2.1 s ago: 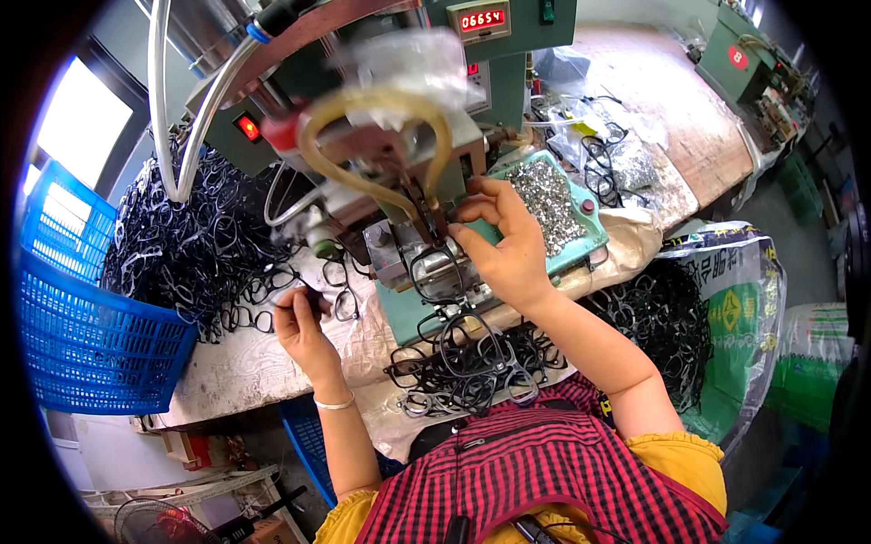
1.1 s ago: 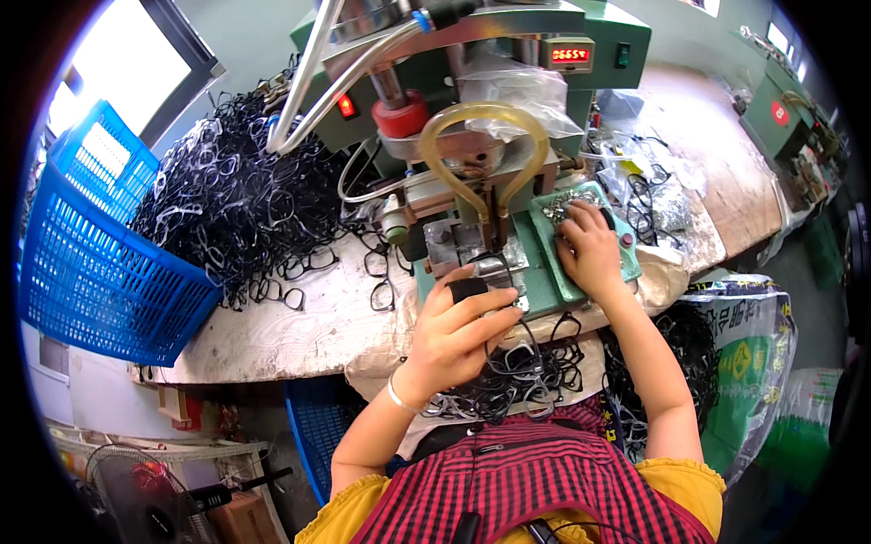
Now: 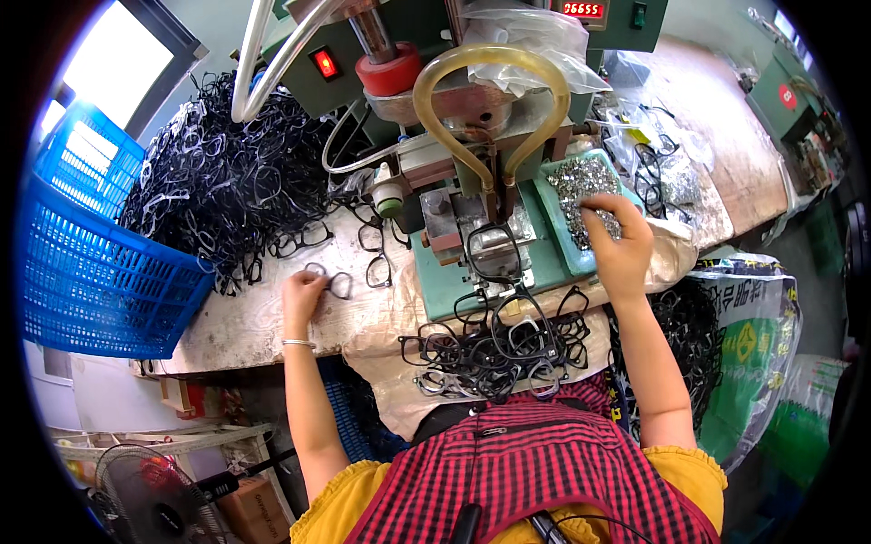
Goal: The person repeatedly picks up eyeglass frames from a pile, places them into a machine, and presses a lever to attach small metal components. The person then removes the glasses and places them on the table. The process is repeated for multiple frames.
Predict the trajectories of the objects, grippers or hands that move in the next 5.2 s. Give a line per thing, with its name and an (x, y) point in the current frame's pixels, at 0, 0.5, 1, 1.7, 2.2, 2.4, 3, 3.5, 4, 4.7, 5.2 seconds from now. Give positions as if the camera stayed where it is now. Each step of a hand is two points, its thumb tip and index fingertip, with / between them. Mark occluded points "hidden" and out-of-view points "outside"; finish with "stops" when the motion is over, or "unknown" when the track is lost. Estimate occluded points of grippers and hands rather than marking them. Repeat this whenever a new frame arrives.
black eyeglass frame: (327, 280) (331, 249) (331, 194) (513, 284) (508, 290) (508, 290) (508, 290) (508, 290) hidden hidden hidden
black eyeglass frame: (376, 254) (376, 254) (376, 254) (376, 254) (376, 254) (376, 254) (364, 258) (351, 260) (454, 295) (508, 291) (508, 291)
left hand: (321, 276)/(319, 282) (322, 252)/(321, 232) (335, 199)/(335, 173) (513, 298)/(525, 288) (426, 314)/(405, 291) (345, 244)/(333, 213) (368, 284)/(372, 266) (340, 265)/(343, 251) (461, 284)/(470, 275) (483, 314)/(477, 292) (287, 180)/(279, 159)
right hand: (587, 214)/(588, 204) (511, 211)/(528, 173) (503, 212)/(517, 169) (591, 214)/(597, 203) (614, 197)/(613, 195) (616, 192)/(618, 188) (607, 235)/(607, 223) (516, 212)/(530, 172) (535, 223)/(534, 186) (583, 199)/(587, 190) (590, 201)/(591, 193)

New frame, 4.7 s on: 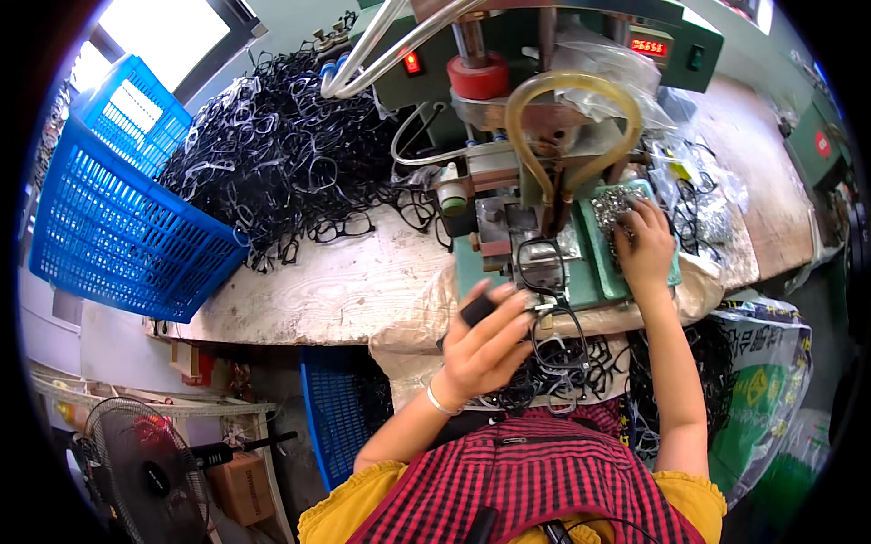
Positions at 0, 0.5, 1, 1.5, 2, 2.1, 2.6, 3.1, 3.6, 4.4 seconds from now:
black eyeglass frame: hidden hidden hidden (317, 199) (550, 299) (549, 300) (548, 303) (548, 303) (548, 303) hidden
black eyeglass frame: hidden hidden hidden hidden hidden hidden hidden (402, 240) (364, 248) (449, 280)
left hand: (519, 324)/(519, 301) (337, 168)/(332, 147) (359, 261)/(367, 241) (327, 209)/(321, 218) (560, 280)/(571, 302) (559, 279)/(571, 299) (498, 333)/(515, 333) (424, 250)/(423, 241) (361, 235)/(369, 238) (492, 276)/(499, 267)
right hand: (623, 227)/(629, 218) (631, 229)/(632, 221) (607, 235)/(604, 224) (550, 230)/(567, 191) (613, 234)/(619, 215) (621, 237)/(627, 225) (655, 230)/(650, 221) (622, 219)/(623, 210) (605, 236)/(605, 222) (575, 244)/(579, 214)

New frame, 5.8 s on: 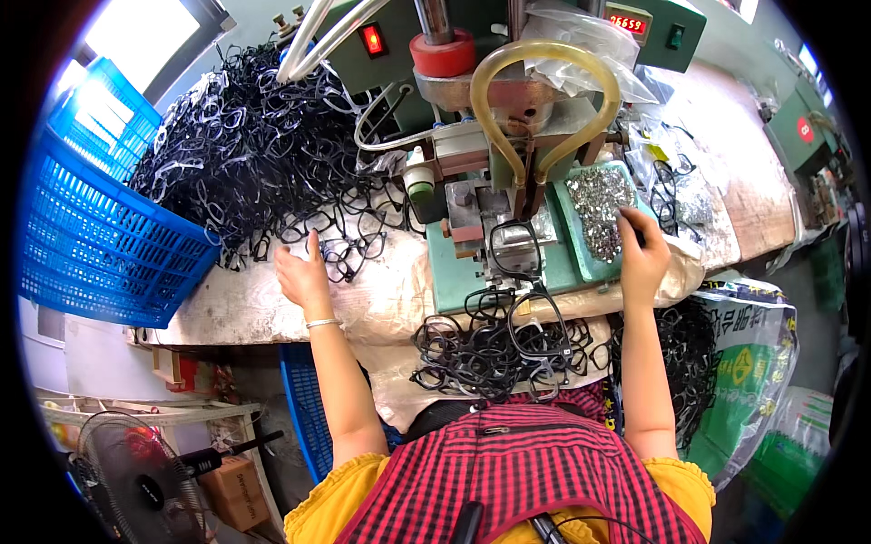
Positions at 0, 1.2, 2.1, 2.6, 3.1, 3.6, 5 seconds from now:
black eyeglass frame: (297, 239) (478, 295) (530, 287) (530, 287) (530, 287) hidden hidden
black eyeglass frame: hidden hidden (374, 239) (336, 235) (360, 236) (350, 199) (524, 289)
left hand: (321, 232)/(289, 243) (486, 284)/(501, 270) (362, 282)/(358, 265) (345, 255)/(350, 234) (345, 231)/(358, 222) (370, 205)/(372, 198) (365, 246)/(358, 244)
right hand: (623, 221)/(625, 213) (559, 221)/(563, 188) (644, 219)/(641, 208) (623, 223)/(625, 212) (543, 212)/(556, 177) (528, 223)/(545, 176) (613, 209)/(615, 201)

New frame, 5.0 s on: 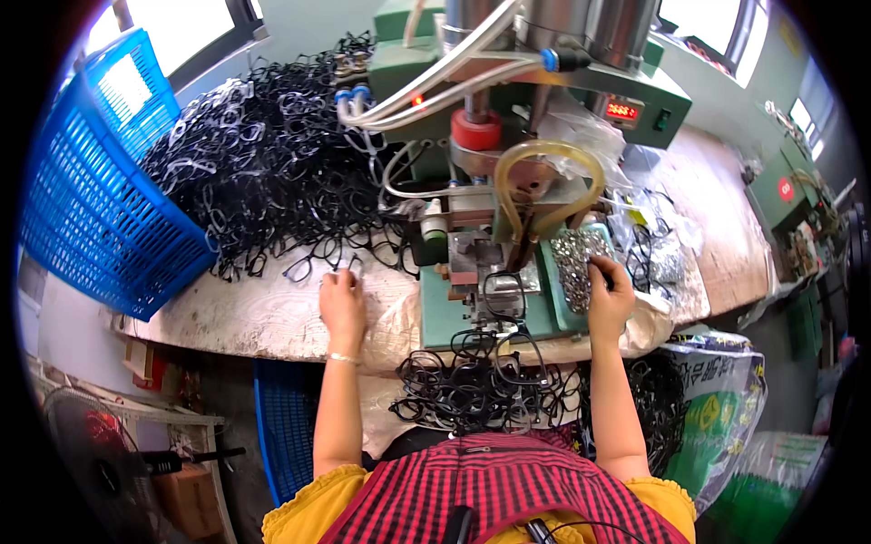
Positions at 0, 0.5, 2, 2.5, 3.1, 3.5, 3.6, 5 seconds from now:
black eyeglass frame: (343, 273) (378, 287) (518, 327) (518, 327) (518, 327) hidden hidden hidden
black eyeglass frame: hidden hidden (333, 258) (312, 264) (344, 280) (384, 278) (441, 309) (495, 330)
left hand: (359, 279)/(352, 276) (376, 280)/(377, 276) (378, 331)/(367, 313) (320, 271)/(317, 264) (350, 288)/(346, 286) (330, 283)/(347, 273) (432, 340)/(441, 329) (355, 277)/(347, 279)
right hand: (592, 266)/(594, 260) (530, 267)/(543, 243) (595, 266)/(595, 260) (601, 282)/(602, 276) (525, 265)/(540, 240) (520, 276)/(539, 235) (526, 286)/(537, 246) (582, 264)/(583, 256)

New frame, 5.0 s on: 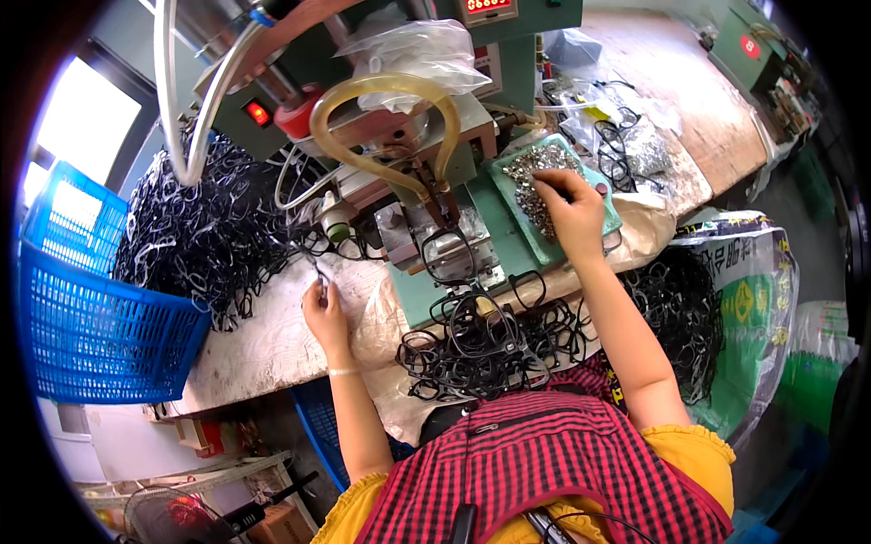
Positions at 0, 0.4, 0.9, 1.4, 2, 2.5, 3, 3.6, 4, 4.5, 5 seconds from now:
black eyeglass frame: (321, 276) (332, 299) (314, 277) (469, 276) (468, 290) (468, 290) (468, 290) (468, 290) hidden hidden hidden
black eyeglass frame: hidden hidden hidden hidden hidden (332, 244) (336, 304) (302, 280) (426, 276) (459, 309) (461, 291)
left hand: (331, 283)/(326, 286) (321, 293)/(328, 294) (292, 262)/(314, 277) (512, 326)/(489, 337) (462, 347)/(439, 333) (345, 240)/(337, 245) (329, 293)/(322, 297) (293, 288)/(291, 284) (459, 313)/(465, 303) (442, 316)/(425, 298) (311, 224)/(306, 204)
right hand: (541, 185)/(540, 177) (511, 207)/(508, 192) (453, 219)/(463, 173) (537, 202)/(540, 182) (550, 182)/(548, 172) (531, 177)/(530, 168) (517, 215)/(515, 197) (454, 233)/(464, 184) (542, 200)/(549, 186) (558, 173)/(552, 163) (547, 166)/(545, 157)

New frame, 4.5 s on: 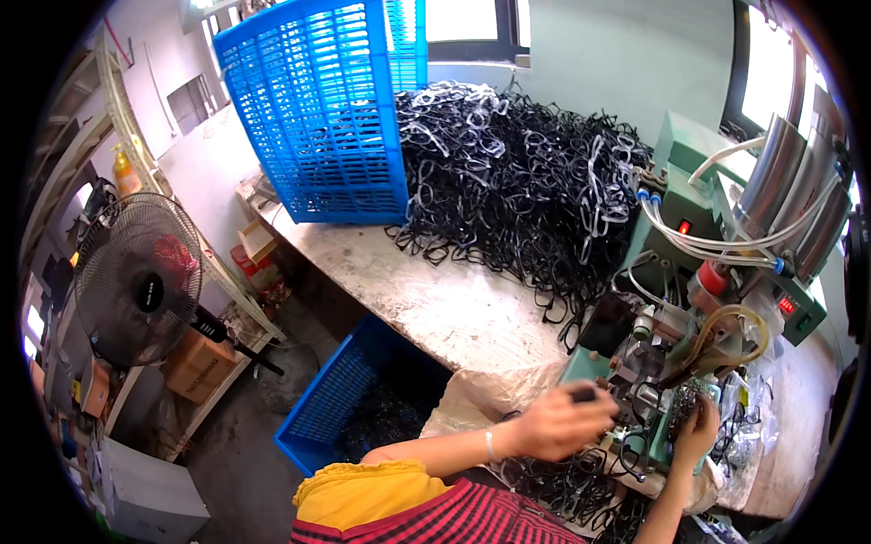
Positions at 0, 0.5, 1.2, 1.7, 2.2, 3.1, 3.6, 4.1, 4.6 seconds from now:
black eyeglass frame: hidden hidden (522, 278) (528, 271) (642, 424) (642, 427) (642, 427) (642, 427) hidden
black eyeglass frame: hidden hidden hidden hidden (476, 347) (476, 347) (476, 347) (481, 334) (635, 428)
bunch of black eyeglass frames: (561, 483) (561, 483) (561, 483) (561, 483) (561, 483) (603, 501) hidden hidden hidden
left hand: (590, 424)/(606, 407) (543, 271)/(554, 257) (510, 285)/(510, 282) (518, 251)/(523, 264) (640, 412)/(638, 435) (590, 531)/(594, 500) (549, 495)/(557, 490) (478, 341)/(477, 337) (616, 432)/(644, 431)
right hand: (698, 409)/(701, 400) (700, 399)/(703, 393) (664, 386)/(682, 373) (660, 414)/(684, 391) (694, 416)/(700, 415) (699, 420)/(702, 414) (692, 445)/(698, 438) (663, 383)/(689, 363) (677, 411)/(690, 396)

